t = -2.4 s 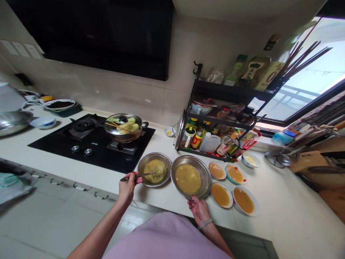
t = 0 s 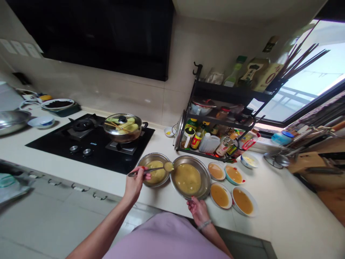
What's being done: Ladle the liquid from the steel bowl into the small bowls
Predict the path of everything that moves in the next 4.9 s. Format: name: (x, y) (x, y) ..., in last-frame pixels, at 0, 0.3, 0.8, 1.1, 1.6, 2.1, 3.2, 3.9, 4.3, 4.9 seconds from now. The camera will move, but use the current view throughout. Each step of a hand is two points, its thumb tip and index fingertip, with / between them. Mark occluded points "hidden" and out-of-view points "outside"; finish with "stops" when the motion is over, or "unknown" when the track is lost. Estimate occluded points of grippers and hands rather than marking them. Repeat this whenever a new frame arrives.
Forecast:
steel ladle with dark handle: (153, 170) (168, 180) (140, 171) (147, 173) (145, 170) (169, 177) (145, 174) (170, 176) (184, 182) (192, 188)
left hand: (145, 166)/(147, 169) (166, 183)/(170, 184) (141, 174)/(143, 174) (140, 170)/(142, 172) (135, 167)/(137, 169) (164, 177)/(167, 180) (136, 172)/(138, 173) (167, 175)/(169, 179) (186, 194)/(187, 194) (138, 174)/(139, 179)
right hand: (191, 195)/(196, 201) (191, 195)/(196, 200) (190, 195)/(196, 201) (191, 195)/(197, 201) (191, 195)/(197, 201) (191, 195)/(197, 201) (191, 195)/(195, 199) (195, 196)/(198, 202) (185, 197)/(186, 183) (191, 185)/(188, 184)

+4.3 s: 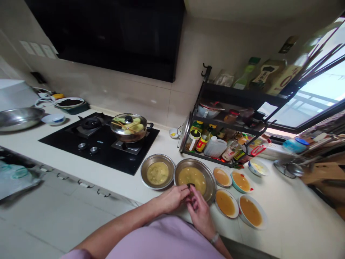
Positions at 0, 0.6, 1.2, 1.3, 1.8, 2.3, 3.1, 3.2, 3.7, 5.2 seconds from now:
steel ladle with dark handle: (189, 187) (197, 194) (205, 182) (208, 178) (177, 177) (170, 177) (172, 151) (173, 153) (183, 175) (184, 184)
smaller steel bowl: (158, 171) (158, 171) (157, 171) (156, 171) (155, 170) (154, 170) (147, 144) (147, 146) (157, 168) (159, 170)
left hand: (190, 199)/(191, 200) (141, 175)/(142, 181) (149, 180)/(145, 186) (148, 180)/(143, 186) (146, 179)/(140, 183) (144, 178)/(138, 181) (135, 150)/(128, 151) (136, 154)/(128, 155) (146, 176)/(139, 179) (148, 177)/(140, 181)
right hand: (189, 203)/(190, 187) (196, 190)/(192, 189) (209, 179)/(210, 179) (214, 178)/(215, 178) (182, 182)/(180, 179) (175, 181)/(172, 180) (181, 148)/(180, 150) (181, 151)/(180, 153) (193, 175)/(193, 176) (194, 186)/(191, 186)

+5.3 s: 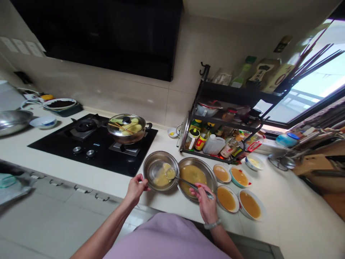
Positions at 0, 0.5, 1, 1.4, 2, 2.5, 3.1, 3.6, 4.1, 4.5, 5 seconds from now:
steel ladle with dark handle: (188, 183) (203, 182) (198, 180) (178, 179) (191, 182) (205, 187) (180, 182) (185, 182) (194, 183) (201, 184) (182, 184)
right hand: (199, 184)/(196, 185) (216, 186)/(213, 186) (205, 197)/(200, 189) (186, 189)/(182, 185) (204, 184)/(202, 184) (212, 197)/(209, 192) (188, 187)/(184, 185) (196, 183)/(193, 183) unknown

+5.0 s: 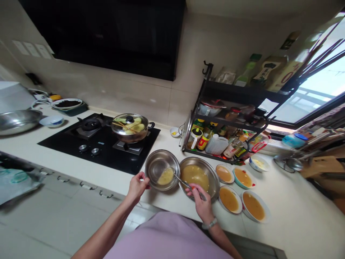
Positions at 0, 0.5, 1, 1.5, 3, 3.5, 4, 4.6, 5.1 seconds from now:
steel ladle with dark handle: (184, 183) (191, 183) (208, 186) (209, 185) hidden (213, 184) (208, 178) (187, 180) (193, 182)
smaller steel bowl: (162, 170) (161, 170) (160, 169) (161, 168) (153, 159) (117, 156) (138, 163) (166, 166) (164, 167)
left hand: (151, 178)/(144, 181) (150, 178)/(143, 181) (149, 176)/(143, 180) (150, 175)/(144, 179) (143, 168)/(136, 172) (105, 170)/(96, 176) (127, 175)/(119, 180) (155, 173)/(148, 177) (154, 174)/(145, 178)
right hand: (193, 187)/(189, 186) (203, 185)/(201, 185) (215, 194)/(212, 189) (216, 198)/(212, 192) unknown

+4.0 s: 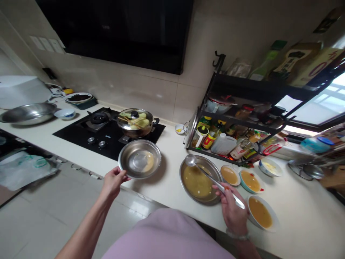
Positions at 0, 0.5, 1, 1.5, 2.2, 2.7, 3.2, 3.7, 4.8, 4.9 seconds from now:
steel ladle with dark handle: (211, 179) (189, 180) (195, 182) (217, 190) (185, 176) (189, 185) (215, 190) (215, 193) (259, 223) (267, 230)
smaller steel bowl: (140, 159) (168, 163) (166, 164) (165, 164) (169, 164) (166, 163) (161, 164) (160, 164) stops
left hand: (129, 170)/(122, 174) (157, 170)/(149, 173) (155, 171)/(147, 174) (154, 172)/(146, 175) (158, 173)/(151, 176) (155, 172)/(148, 176) (150, 173)/(143, 176) (150, 171)/(144, 174) (179, 192)/(174, 194) (178, 192)/(174, 193)
right hand: (224, 188)/(220, 184) (198, 188)/(194, 185) (209, 185)/(207, 185) (229, 197)/(226, 193) (195, 197)/(188, 190) (202, 187)/(199, 187) (228, 196)/(225, 194) (219, 209)/(215, 201) (280, 244)/(271, 236) (284, 252)/(274, 241)

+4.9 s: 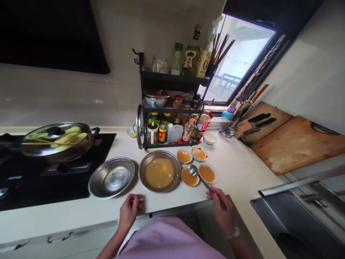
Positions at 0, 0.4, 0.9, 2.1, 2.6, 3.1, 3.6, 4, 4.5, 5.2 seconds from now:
steel ladle with dark handle: (205, 184) (211, 185) (205, 178) (211, 182) (199, 176) (205, 180) (210, 184) (211, 180) (194, 177) (209, 185)
left hand: (140, 196)/(137, 199) (138, 191)/(138, 192) stops
right hand: (214, 192)/(210, 189) (219, 186)/(215, 187) (217, 177)/(213, 178) (223, 182)/(220, 183) (209, 176)/(205, 176) (215, 189)/(209, 186) (221, 184)/(218, 185) (221, 180)/(219, 180) (203, 185)/(197, 182) (220, 187)/(216, 186)

